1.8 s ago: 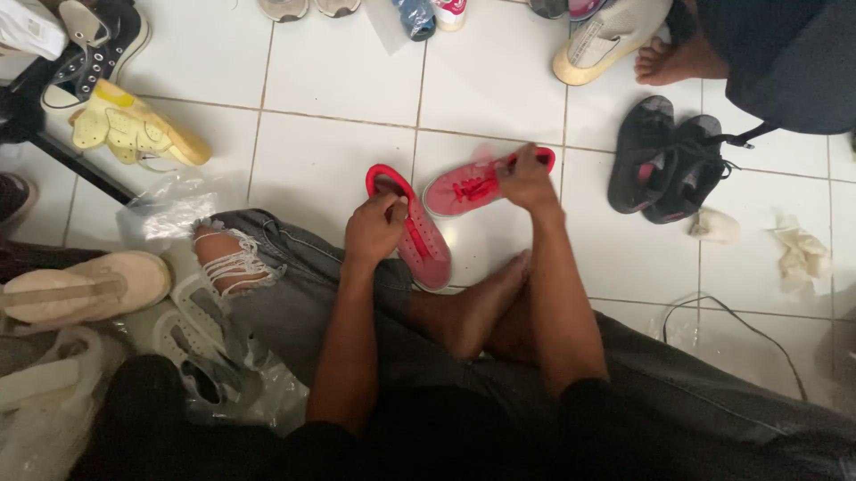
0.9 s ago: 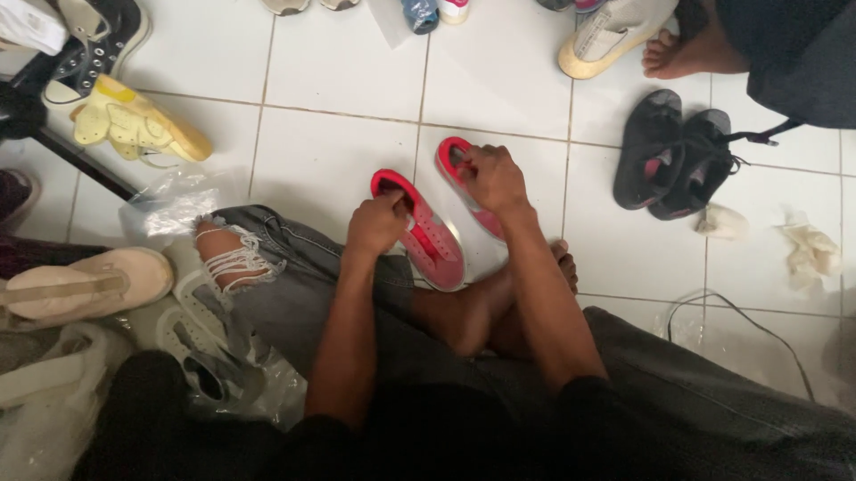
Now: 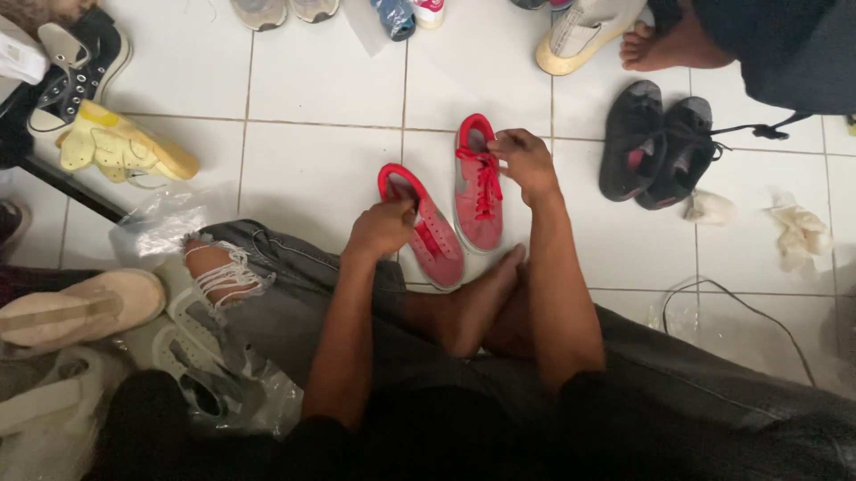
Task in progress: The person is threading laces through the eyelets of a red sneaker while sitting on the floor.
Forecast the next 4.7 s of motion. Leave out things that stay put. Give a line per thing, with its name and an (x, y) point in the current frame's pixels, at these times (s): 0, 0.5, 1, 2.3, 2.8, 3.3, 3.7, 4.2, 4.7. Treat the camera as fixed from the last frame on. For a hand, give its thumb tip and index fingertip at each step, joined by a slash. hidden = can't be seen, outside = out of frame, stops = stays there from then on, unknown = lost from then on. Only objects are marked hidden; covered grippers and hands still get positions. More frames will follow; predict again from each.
red shoelace: hidden hidden (418, 203) (385, 181) (379, 179) (337, 196) (345, 186) (380, 193) (355, 185)
left hand: (416, 217)/(417, 212) (421, 227)/(417, 228) (409, 213)/(419, 197) (374, 192)/(372, 182) (403, 207)/(406, 205) (313, 176)/(325, 165) (289, 176)/(308, 166) (401, 208)/(398, 209) (330, 185)/(321, 192)
right hand: (498, 138)/(497, 134) (435, 200)/(420, 182) (427, 222)/(420, 202) (406, 176)/(409, 189) (389, 184)/(373, 179) (350, 214)/(355, 220) (416, 182)/(423, 190) (413, 200)/(414, 207) (426, 200)/(425, 206)

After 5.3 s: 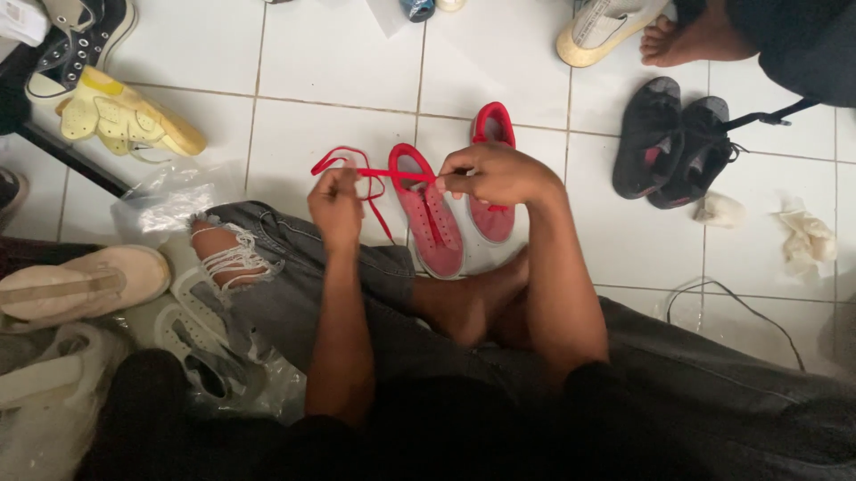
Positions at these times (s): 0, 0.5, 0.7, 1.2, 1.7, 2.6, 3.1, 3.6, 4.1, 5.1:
left hand: (349, 171)/(359, 178) (314, 166)/(328, 182) (367, 169)/(364, 149) (422, 190)/(416, 177) (423, 189)/(419, 177) (419, 180)/(416, 172) (423, 183)/(419, 172) (420, 183)/(417, 175) (355, 177)/(350, 152) (411, 176)/(410, 175)
right hand: (445, 183)/(441, 191) (469, 174)/(467, 187) (476, 170)/(465, 180) (447, 168)/(444, 153) (428, 180)/(426, 177) (428, 172)/(432, 170) (423, 177)/(430, 176) (428, 176)/(434, 174) (444, 169)/(454, 170) (416, 191)/(411, 175)

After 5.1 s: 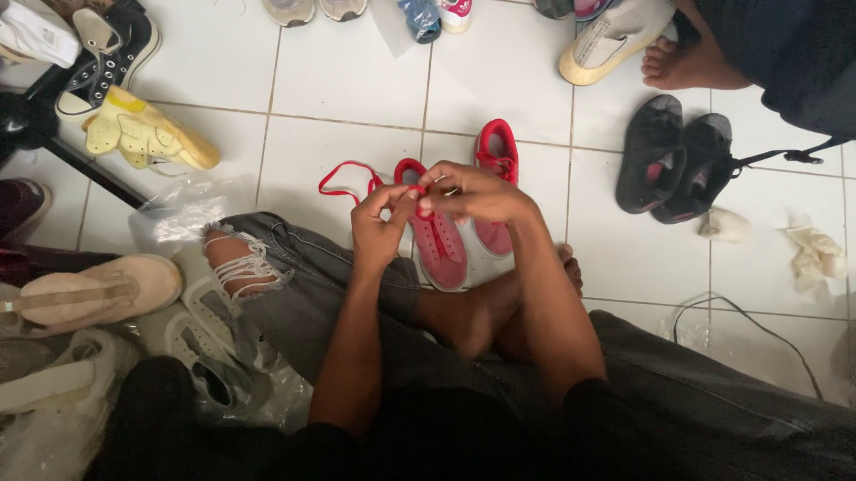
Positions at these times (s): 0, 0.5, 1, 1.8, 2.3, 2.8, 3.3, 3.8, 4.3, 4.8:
red sneaker: (432, 227) (432, 227) (432, 227) (432, 227) (432, 227) (432, 227) (429, 229) (425, 209) stops
red shoelace: (372, 183) (370, 181) (368, 185) (351, 198) stops
left hand: (417, 193)/(417, 191) (416, 190)/(414, 181) (322, 186)/(308, 170) (406, 200)/(410, 179) (410, 207)/(412, 210) (416, 215)/(419, 210) (405, 237)/(399, 233) (405, 220)/(405, 214) (405, 242)/(410, 238) (410, 247)/(410, 245)
right hand: (422, 207)/(418, 191) (423, 204)/(427, 201) (464, 197)/(463, 201) (437, 206)/(435, 209) (426, 212)/(427, 217) (430, 212)/(427, 217) (439, 249)/(433, 244) (431, 210)/(423, 207) (434, 239)/(428, 238) (436, 239)/(425, 238)

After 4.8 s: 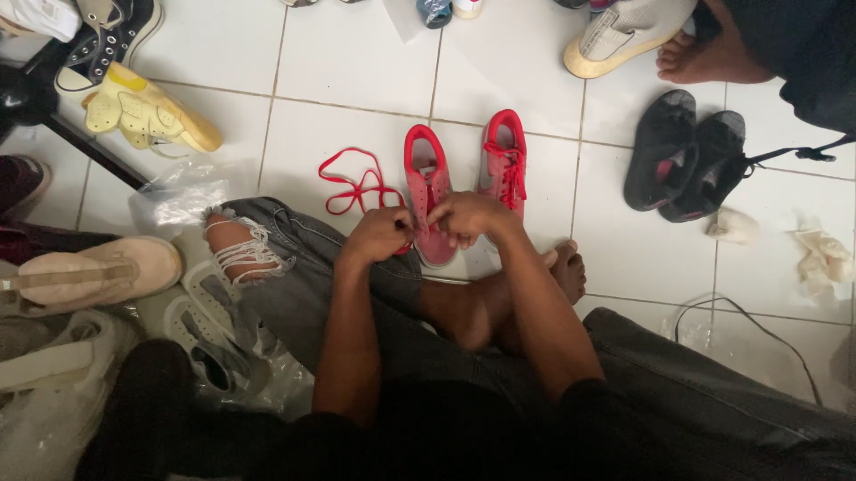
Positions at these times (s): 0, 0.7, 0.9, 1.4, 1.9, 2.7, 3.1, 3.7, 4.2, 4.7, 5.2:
left hand: (413, 236)/(413, 234) (416, 239)/(412, 236) (417, 237)/(414, 234) (420, 238)/(419, 235) (413, 233)/(415, 227) (413, 219)/(405, 220) (437, 222)/(443, 206) (427, 206)/(430, 198) (429, 226)/(435, 223) (438, 225)/(438, 226) (439, 224)/(441, 228)
right hand: (440, 229)/(428, 227) (434, 234)/(427, 232) (434, 233)/(428, 231) (434, 235)/(429, 229) (431, 234)/(426, 233) (467, 222)/(462, 225) (458, 216)/(453, 217) (436, 220)/(450, 221) (441, 215)/(449, 219) (437, 211)/(444, 219) (448, 225)/(452, 221)

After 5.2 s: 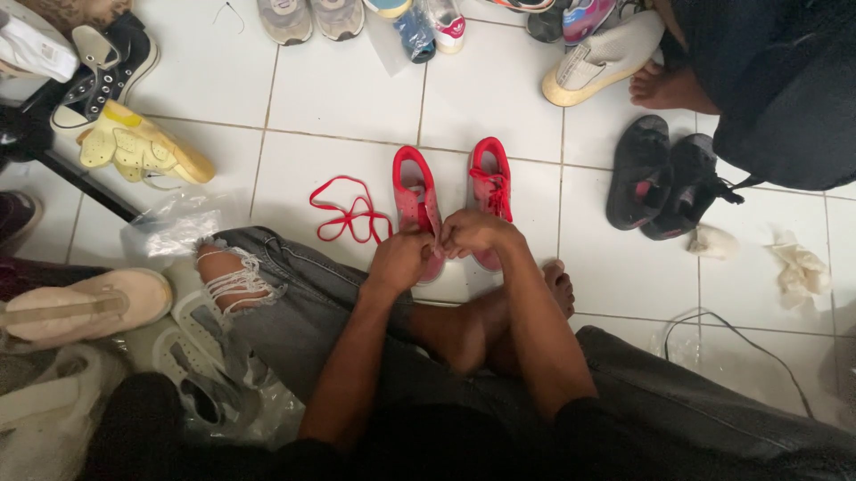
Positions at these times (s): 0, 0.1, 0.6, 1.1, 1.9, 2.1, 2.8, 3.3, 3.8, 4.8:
left hand: (429, 249)/(432, 252) (428, 249)/(430, 252) (419, 253)/(430, 242) (413, 252)/(412, 241) (413, 254)/(416, 236) (414, 245)/(417, 234) (411, 245)/(412, 234) stops
right hand: (437, 249)/(441, 245) (438, 252)/(440, 248) (448, 247)/(450, 241) (451, 239)/(456, 240) (444, 225)/(448, 230) (438, 240)/(440, 238) (451, 239)/(457, 247) (443, 230)/(455, 238) (447, 244)/(448, 241) (452, 212)/(438, 223)

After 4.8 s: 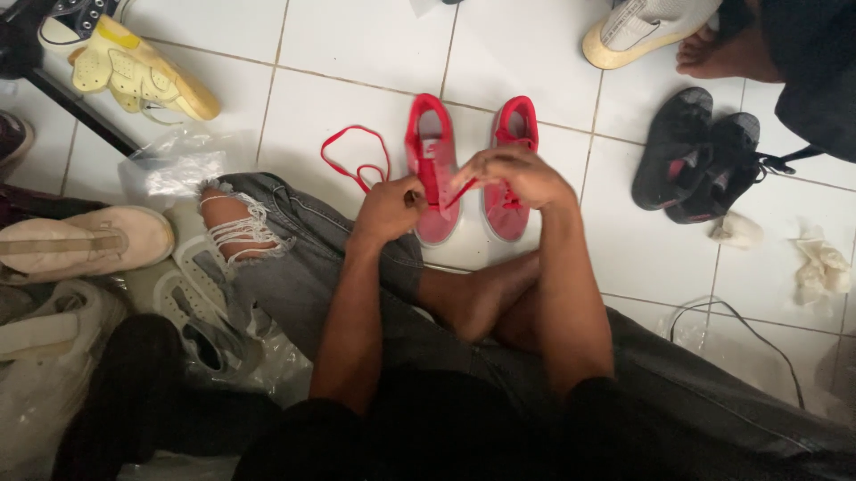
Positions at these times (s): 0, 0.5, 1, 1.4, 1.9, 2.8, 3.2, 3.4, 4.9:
red shoelace: (364, 168) (365, 170) (366, 171) (367, 172) (368, 174) (376, 176) (387, 178) (390, 178) (408, 197)
left hand: (422, 203)/(425, 197) (417, 199)/(420, 195) (416, 194)/(419, 193) (429, 206)/(437, 196) (416, 197)/(424, 195) (409, 193)/(415, 191) (408, 187)/(419, 178) (402, 191)/(412, 185) (404, 224)/(404, 214)
right hand: (476, 170)/(460, 180) (457, 218)/(461, 221) (491, 203)/(496, 213) (458, 197)/(466, 208) (479, 197)/(501, 211) (481, 211)/(496, 212) (488, 194)/(499, 195) (501, 168)/(496, 153) (486, 149)/(472, 145)

